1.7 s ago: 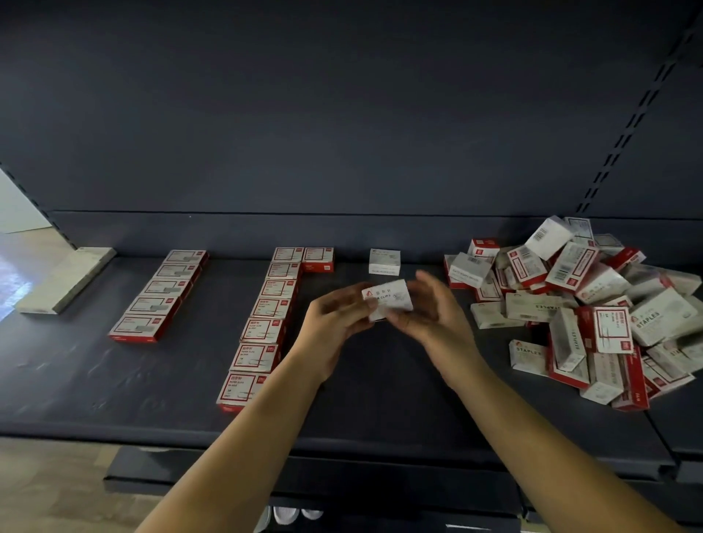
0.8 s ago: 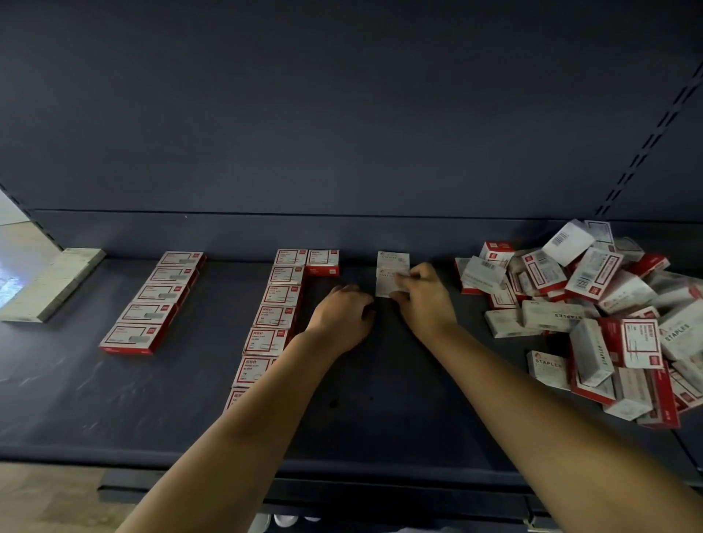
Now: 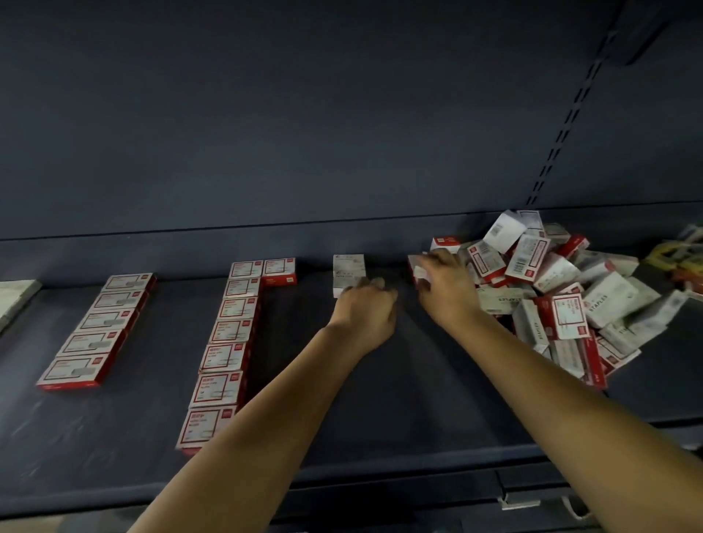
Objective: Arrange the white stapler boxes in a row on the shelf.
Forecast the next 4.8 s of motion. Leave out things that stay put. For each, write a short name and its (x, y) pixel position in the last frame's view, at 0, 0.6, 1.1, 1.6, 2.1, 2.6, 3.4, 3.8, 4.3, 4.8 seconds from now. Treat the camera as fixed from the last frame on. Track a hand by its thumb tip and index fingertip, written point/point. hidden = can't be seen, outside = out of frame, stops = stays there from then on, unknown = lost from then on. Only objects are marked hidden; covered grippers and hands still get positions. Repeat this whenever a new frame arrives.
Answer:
small white paper clip box: (426, 270) (423, 266) (386, 291) (365, 295) (354, 296) (358, 293) (358, 297) (356, 307) (353, 318) (350, 302)
left hand: (392, 298)/(390, 296) (397, 280)/(387, 258) (377, 302)/(375, 285) (353, 312)/(354, 281) (329, 286)/(345, 285) (344, 299)/(347, 275) (353, 306)/(351, 282) (350, 308)/(353, 291) (330, 323)/(332, 317) (336, 314)/(336, 311)
right hand: (424, 280)/(418, 254) (423, 280)/(425, 242) (388, 306)/(387, 254) (383, 267)/(359, 298) (369, 296)/(357, 271) (374, 293)/(364, 274) (376, 301)/(371, 283) (364, 327)/(359, 283) (359, 332)/(355, 299) (360, 320)/(358, 297)

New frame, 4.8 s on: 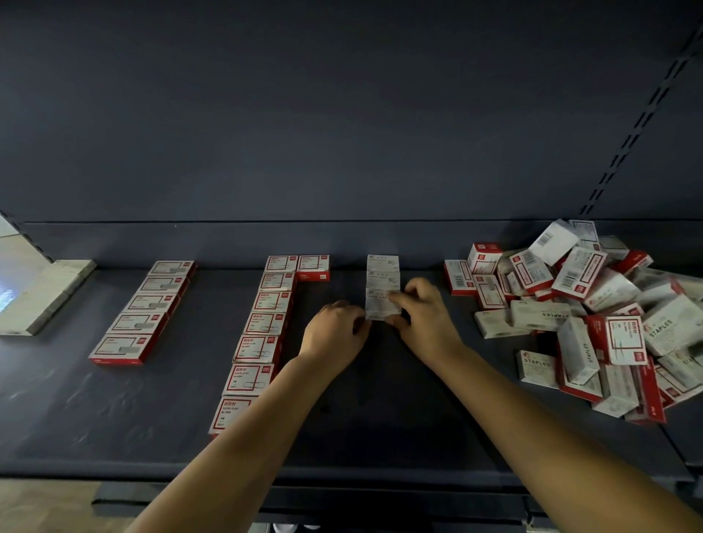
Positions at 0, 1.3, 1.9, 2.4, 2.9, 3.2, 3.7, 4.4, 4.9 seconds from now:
white staples box: (539, 315) (539, 315) (539, 315) (542, 312) (545, 310) (547, 308) (551, 311) (519, 326) (477, 292)
left hand: (368, 316)/(368, 312) (376, 309)/(376, 294) (447, 346)/(447, 310) (493, 336)/(491, 313) (477, 354)/(478, 329) (466, 360)/(468, 330) (456, 366)/(458, 335) (461, 359)/(465, 326) (453, 301)/(452, 298)
right hand: (392, 323)/(391, 300) (397, 315)/(388, 286) (470, 354)/(454, 324) (510, 316)/(496, 283) (506, 324)/(489, 298) (505, 333)/(478, 303) (505, 330)/(477, 293) (517, 314)/(493, 278) (479, 280)/(485, 238)

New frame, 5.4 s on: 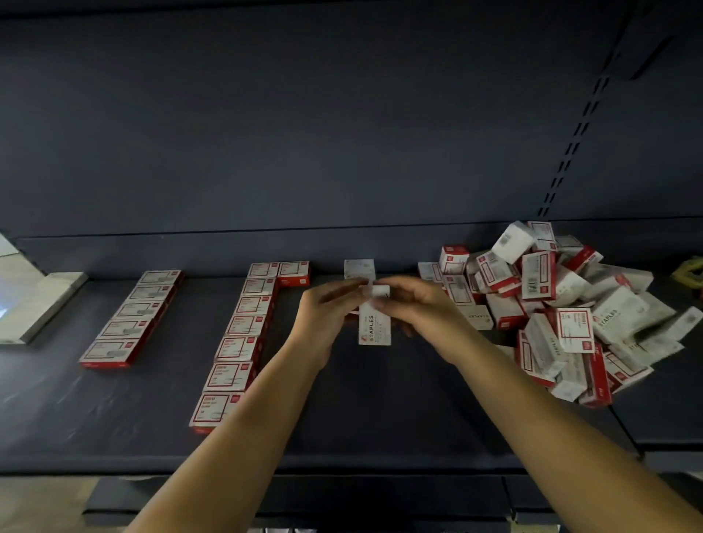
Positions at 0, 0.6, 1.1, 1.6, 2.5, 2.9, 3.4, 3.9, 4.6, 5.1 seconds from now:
white staples box: (375, 315) (244, 297) (106, 323) outside (6, 347) outside outside stops
white staples box: (505, 354) (505, 354) (505, 354) (505, 354) (505, 354) (505, 354) (505, 354) (505, 354) (492, 356) (470, 344)
left hand: (368, 289)/(369, 280) (229, 292)/(233, 292) (85, 315)/(90, 313) outside outside outside (144, 346)/(163, 328) (352, 355)/(361, 336) (443, 366)/(451, 342) (425, 358)/(431, 335)
right hand: (373, 301)/(369, 285) (261, 300)/(269, 273) (93, 342)/(108, 297) outside outside/(2, 337) outside (177, 339)/(176, 302) (401, 365)/(391, 329) (492, 359)/(487, 343) (473, 354)/(452, 311)

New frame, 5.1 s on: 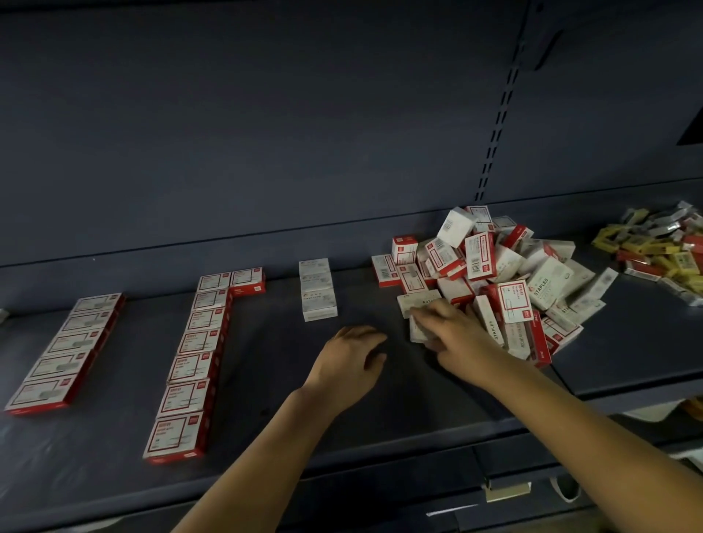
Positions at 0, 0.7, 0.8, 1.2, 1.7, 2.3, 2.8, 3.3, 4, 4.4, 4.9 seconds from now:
white staples box: (425, 329) (355, 317) (342, 317) (233, 329) (2, 391) outside outside outside stops
left hand: (385, 348)/(389, 325) (334, 324)/(336, 311) (320, 324)/(323, 311) (212, 354)/(216, 311) outside/(7, 367) outside outside outside (237, 352)/(249, 310) (379, 339)/(384, 307) (393, 329)/(395, 309)
right hand: (429, 338)/(406, 300) (362, 340)/(372, 281) (350, 342)/(356, 294) (226, 354)/(242, 319) outside outside outside outside (265, 356)/(267, 325) (421, 324)/(408, 301) (430, 308)/(427, 284)

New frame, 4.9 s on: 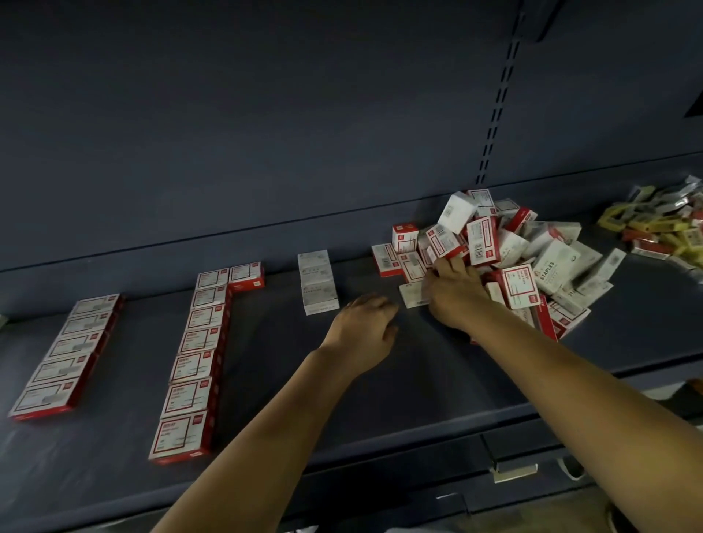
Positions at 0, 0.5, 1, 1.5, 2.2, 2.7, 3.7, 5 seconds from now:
white staples box: (416, 293) (419, 293) (422, 295) (396, 285) (341, 303) (258, 296) outside outside
left hand: (396, 319)/(396, 300) (396, 318)/(395, 296) (383, 317)/(384, 291) (362, 294)/(363, 285) (337, 276)/(333, 261) (228, 301)/(228, 289) outside (2, 427)/(37, 415)
right hand: (432, 297)/(428, 272) (423, 289)/(427, 268) (421, 293)/(424, 274) (398, 263)/(395, 267) (341, 293)/(338, 284) (255, 305)/(261, 292) outside (27, 420)/(47, 404)

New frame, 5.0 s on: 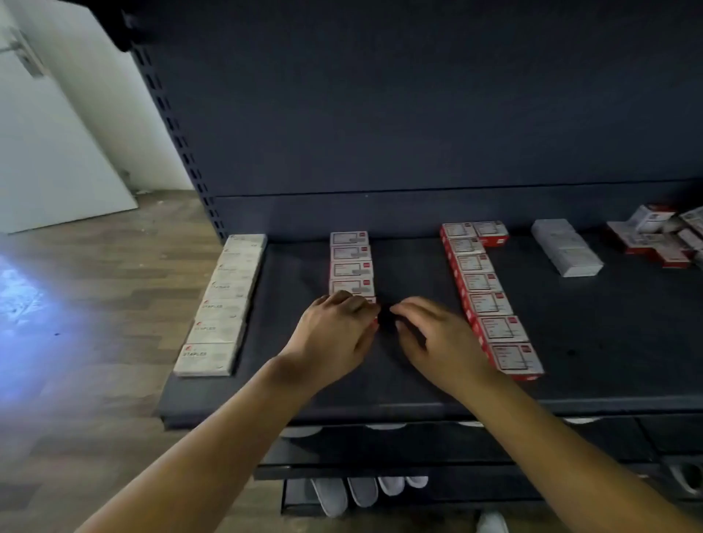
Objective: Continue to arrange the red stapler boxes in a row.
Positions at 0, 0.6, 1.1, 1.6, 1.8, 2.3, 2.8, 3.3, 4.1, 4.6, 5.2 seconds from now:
red and white staples box: (670, 254) (670, 254) (669, 246) (694, 248) (698, 259) (662, 259) (677, 240) (653, 252) (528, 252) (417, 302) (351, 332)
left hand: (371, 324)/(370, 321) (608, 276)/(583, 280) (652, 272)/(638, 270) (661, 275)/(652, 261) (674, 251)/(639, 238) (641, 255)/(637, 234) (662, 258)/(628, 232) (632, 256)/(616, 248) (518, 254)/(518, 250) (361, 302)/(351, 296) (322, 348)/(318, 334)
right hand: (396, 322)/(388, 312) (622, 285)/(610, 275) (663, 253)/(672, 257) (700, 267)/outside outside (686, 269)/(698, 238) (699, 248)/(666, 243) (680, 258)/(645, 252) (527, 276)/(520, 236) (421, 323)/(414, 278) (354, 358)/(352, 324)

